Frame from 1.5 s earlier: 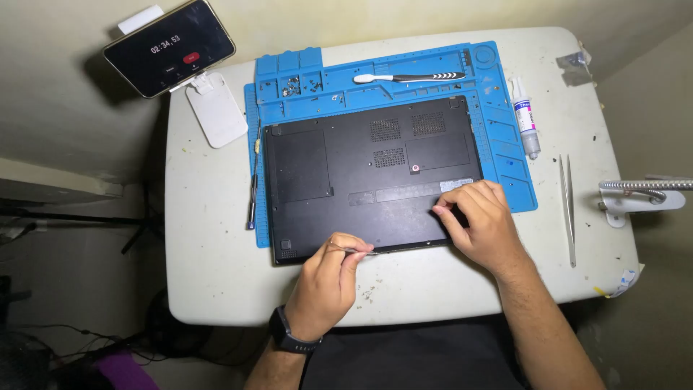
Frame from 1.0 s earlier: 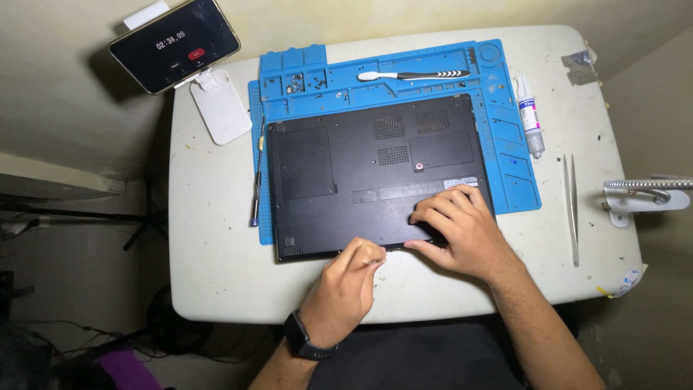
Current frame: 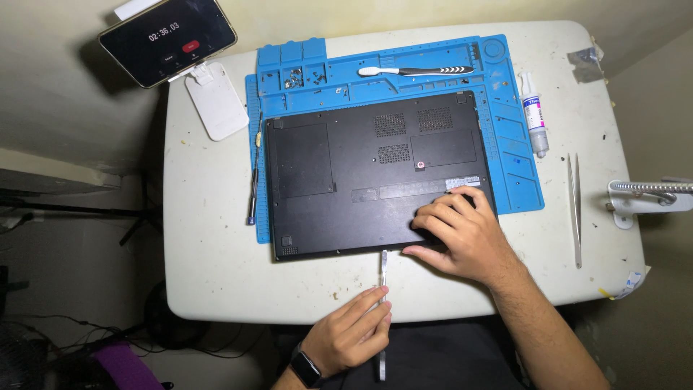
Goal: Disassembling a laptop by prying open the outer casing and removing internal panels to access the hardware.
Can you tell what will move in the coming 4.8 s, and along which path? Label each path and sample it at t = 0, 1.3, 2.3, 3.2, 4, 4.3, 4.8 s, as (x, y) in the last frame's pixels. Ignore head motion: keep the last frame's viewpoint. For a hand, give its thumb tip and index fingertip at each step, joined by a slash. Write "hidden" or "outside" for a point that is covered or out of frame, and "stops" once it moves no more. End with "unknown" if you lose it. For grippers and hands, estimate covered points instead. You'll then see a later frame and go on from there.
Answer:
metal pry tool: (383, 314) (425, 242) (394, 300) (385, 290) (302, 315) (275, 322) (296, 326)
left hand: (389, 311)/(380, 325) (429, 242)/(427, 251) (399, 296)/(398, 306) (384, 280)/(379, 301) (309, 309)/(308, 319) (283, 310)/(285, 321) (297, 319)/(295, 344)
right hand: (400, 248)/(416, 224) (477, 184)/(477, 178) (476, 185)/(477, 181) (474, 187)/(475, 183) (403, 236)/(420, 218) (387, 255)/(400, 229) (390, 252)/(405, 234)

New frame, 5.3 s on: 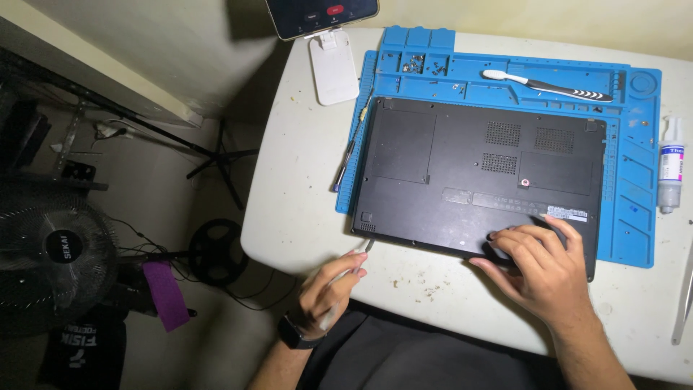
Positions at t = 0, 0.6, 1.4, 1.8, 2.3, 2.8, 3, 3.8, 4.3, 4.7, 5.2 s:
metal pry tool: (346, 280) (354, 220) (416, 320) (461, 315) (534, 318) (555, 316) (555, 309) (581, 288) (550, 323) (549, 315) (542, 310)
left hand: (363, 266)/(362, 271) (362, 225)/(366, 207) (422, 311)/(412, 328) (463, 305)/(455, 319) (552, 312)/(529, 323) (571, 309)/(544, 318) (561, 304)/(554, 311) (558, 282)/(584, 290) (562, 323)/(538, 331) (568, 318)/(544, 320) (540, 290)/(555, 305)
right hand: (472, 255)/(495, 243) (470, 252)/(494, 243) (472, 257)/(498, 266) (543, 246)/(571, 239) (625, 267)/(631, 259) (626, 268)/(634, 263) (627, 268)/(635, 264) (625, 266)/(629, 263) (626, 268)/(629, 264) (623, 268)/(626, 264) (581, 279)/(591, 258)

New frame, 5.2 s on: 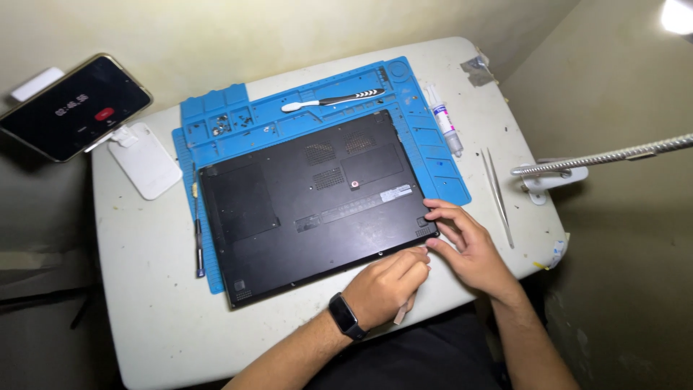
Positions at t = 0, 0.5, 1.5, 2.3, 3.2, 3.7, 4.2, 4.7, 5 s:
metal pry tool: (413, 284) (403, 300) (285, 366) (283, 358) (283, 362) (359, 328) (389, 304) (399, 297) (409, 293)
left hand: (406, 267)/(417, 275) (410, 292)/(404, 309) (290, 349)/(289, 372) (275, 346)/(283, 369) (284, 352)/(284, 370) (363, 318)/(354, 341) (393, 293)/(386, 315) (400, 279)/(396, 298) (413, 265)/(402, 290)
right hand: (430, 240)/(426, 221) (434, 240)/(429, 216) (350, 269)/(341, 270) (357, 277)/(349, 295) (334, 274)/(326, 254) (389, 256)/(395, 213) (407, 248)/(427, 224) (411, 245)/(429, 231) (414, 243)/(423, 227)

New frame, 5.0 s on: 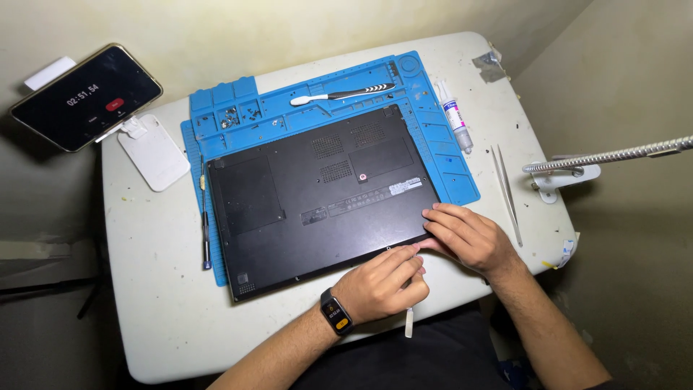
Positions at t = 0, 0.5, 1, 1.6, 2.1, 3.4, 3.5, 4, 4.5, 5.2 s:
metal pry tool: (413, 289) (352, 261) (348, 226) (368, 236) (387, 228) (355, 212) (363, 217) (354, 236) (328, 208) (288, 238)
black memory cover with metal lining: (380, 159) (380, 159) (380, 159) (380, 159) (380, 159) (380, 159) (380, 159) (382, 166) (382, 166) (366, 172)
left hand: (417, 262)/(406, 286) (365, 252)/(353, 263) (355, 225)/(354, 227) (379, 230)/(376, 232) (404, 224)/(392, 228) (351, 205)/(358, 209) (364, 209)/(368, 212) (367, 227)/(360, 233) (338, 195)/(349, 205) (287, 229)/(294, 229)
right hand: (419, 239)/(428, 223) (412, 244)/(426, 227) (380, 265)/(373, 207) (379, 265)/(372, 209) (390, 247)/(385, 220) (381, 234)/(374, 204) (377, 215)/(372, 184) (359, 188)/(357, 150) (357, 177)/(355, 153) (337, 167)/(352, 173)

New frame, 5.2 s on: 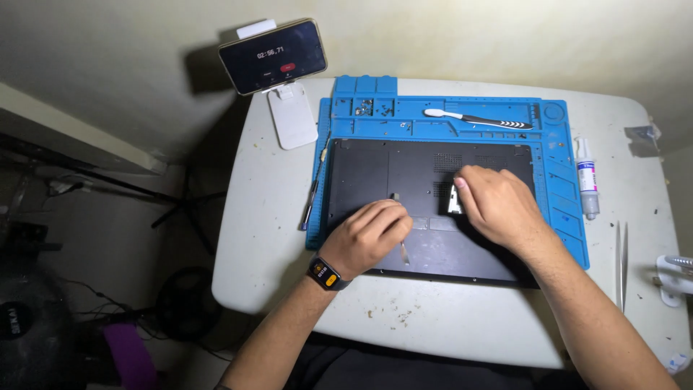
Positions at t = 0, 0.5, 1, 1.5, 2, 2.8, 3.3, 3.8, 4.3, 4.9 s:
metal pry tool: (401, 229) (411, 192) (430, 201) (439, 233) (416, 221) (416, 211) (401, 207) (376, 189) (300, 188) (358, 213)
black memory cover with metal lining: (482, 196) (471, 204) (473, 208) (471, 210) (473, 211) (472, 213) (473, 213) (472, 213) (470, 213) (452, 201)
black drive bay cover: (365, 186) (365, 186) (365, 186) (365, 186) (365, 186) (364, 180) (364, 180) (355, 170) (350, 174) (410, 202)
left hand: (403, 220)/(409, 222) (415, 200)/(418, 191) (426, 211)/(434, 199) (427, 225)/(435, 223) (409, 214)/(408, 214) (406, 203)/(404, 207) (400, 204)/(400, 204) (370, 191)/(375, 182) (316, 189)/(315, 189) (373, 216)/(362, 215)
right hand: (456, 182)/(466, 193) (448, 201)/(450, 193) (447, 203)/(448, 191) (450, 201)/(444, 183) (447, 203)/(444, 183) (447, 205)/(440, 178) (446, 206)/(439, 178) (444, 208)/(440, 180) (448, 234)/(452, 198) (458, 203)/(457, 181)

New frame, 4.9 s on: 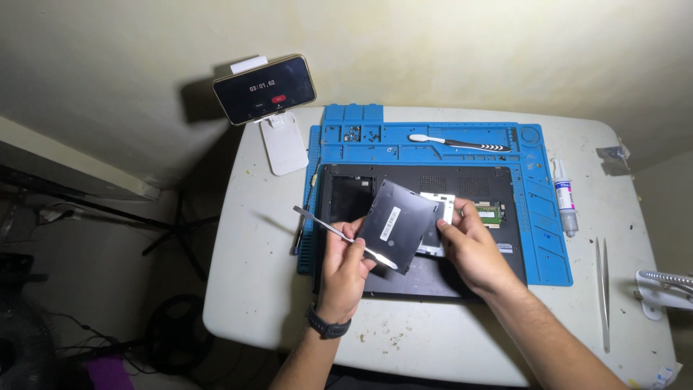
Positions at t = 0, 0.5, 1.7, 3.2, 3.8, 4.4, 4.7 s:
metal pry tool: (345, 237) (326, 231) (245, 189) (209, 198) (259, 165) (266, 151) (254, 153)
black memory cover with metal lining: (435, 223) (440, 210) (254, 173) (260, 147) stops
black drive bay cover: (395, 225) (413, 241) (287, 169) (289, 156) (293, 151) (298, 139) (297, 138)
left hand: (360, 239)/(350, 239) (333, 244)/(350, 233) (263, 180)/(255, 178) (234, 196)/(207, 186) (289, 178)/(261, 158) (284, 157)/(265, 147) (254, 165)/(252, 151)
right hand: (442, 225)/(440, 204) (430, 225)/(431, 212) (403, 233)/(407, 219) (416, 227)/(420, 217) (406, 241)/(409, 227) (405, 241)/(407, 228) (401, 245)/(401, 231)

